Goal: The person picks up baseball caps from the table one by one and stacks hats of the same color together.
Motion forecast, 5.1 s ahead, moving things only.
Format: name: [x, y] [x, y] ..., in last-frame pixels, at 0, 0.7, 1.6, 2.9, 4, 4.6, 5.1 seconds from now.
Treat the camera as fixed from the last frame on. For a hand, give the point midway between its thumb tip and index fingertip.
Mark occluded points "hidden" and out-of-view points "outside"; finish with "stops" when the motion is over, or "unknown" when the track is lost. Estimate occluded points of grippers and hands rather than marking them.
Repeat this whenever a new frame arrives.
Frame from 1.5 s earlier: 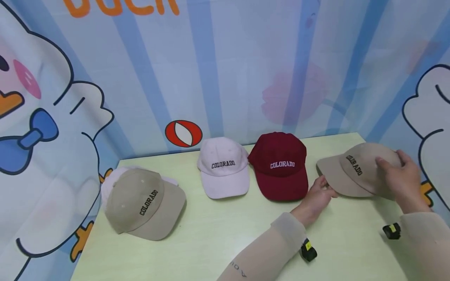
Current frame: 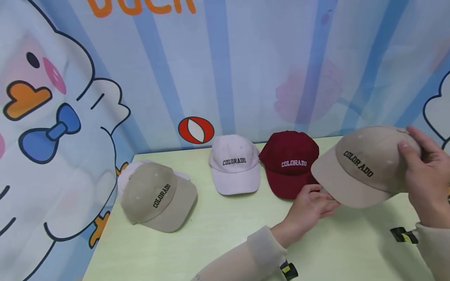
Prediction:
beige baseball cap: [367, 164] [347, 173] [300, 204] [275, 220] [273, 219] [279, 213] [279, 213]
left hand: [320, 188] [293, 192] [273, 160] [257, 180] [246, 176] [213, 175] [168, 175]
right hand: [393, 134] [360, 140] [303, 165] [273, 179] [271, 176] [234, 187] [202, 200]

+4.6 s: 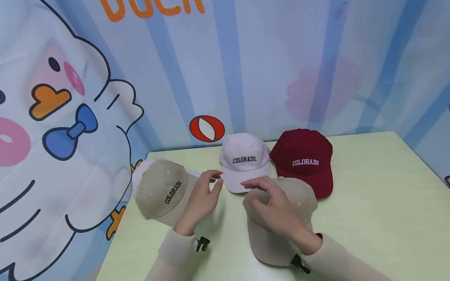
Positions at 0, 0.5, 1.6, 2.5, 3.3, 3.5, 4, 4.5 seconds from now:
beige baseball cap: [166, 191] [166, 191] [172, 195] [180, 190] [192, 195] [201, 199] [222, 214] [247, 228]
left hand: [222, 173] [178, 173] [149, 178] [155, 166] [174, 165] [183, 166] [210, 174] [238, 181]
right hand: [243, 186] [212, 197] [201, 207] [210, 204] [228, 184] [232, 178] [238, 168] [257, 179]

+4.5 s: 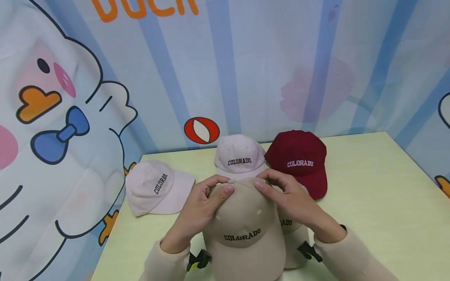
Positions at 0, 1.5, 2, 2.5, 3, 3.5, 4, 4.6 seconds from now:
beige baseball cap: [243, 230] [279, 227] stops
left hand: [233, 183] [261, 186] [260, 185] [258, 183] [238, 180] [177, 171] [140, 180] [137, 181]
right hand: [252, 181] [290, 182] [288, 182] [288, 180] [286, 177] [216, 182] [197, 185] [189, 191]

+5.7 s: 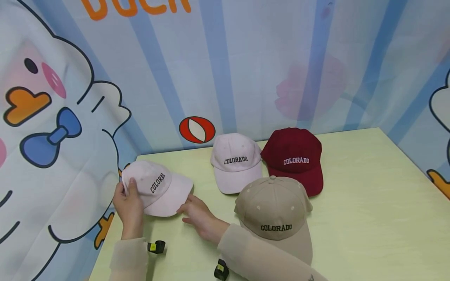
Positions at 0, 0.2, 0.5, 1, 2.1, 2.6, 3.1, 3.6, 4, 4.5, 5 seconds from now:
pale pink baseball cap: [156, 187] [156, 185] [157, 183] [164, 183] [197, 200] [203, 206] [205, 205] [210, 192] [209, 175] [216, 161] [229, 157]
left hand: [139, 174] [138, 172] [138, 170] [145, 166] [180, 174] [185, 177] [187, 172] [193, 161] [196, 147] [202, 136] [214, 133]
right hand: [183, 197] [184, 197] [187, 197] [194, 189] [206, 161] [211, 164] [219, 169] [226, 165] [227, 155] [231, 145] [241, 141]

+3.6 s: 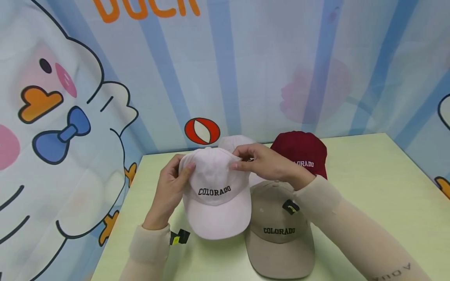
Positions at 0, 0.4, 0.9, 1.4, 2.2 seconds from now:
pale pink baseball cap: [215, 193] [214, 176] [222, 162] [234, 159] hidden
left hand: [198, 161] [201, 148] [207, 137] [219, 134] unknown
right hand: [231, 166] [231, 156] [235, 147] [246, 143] unknown

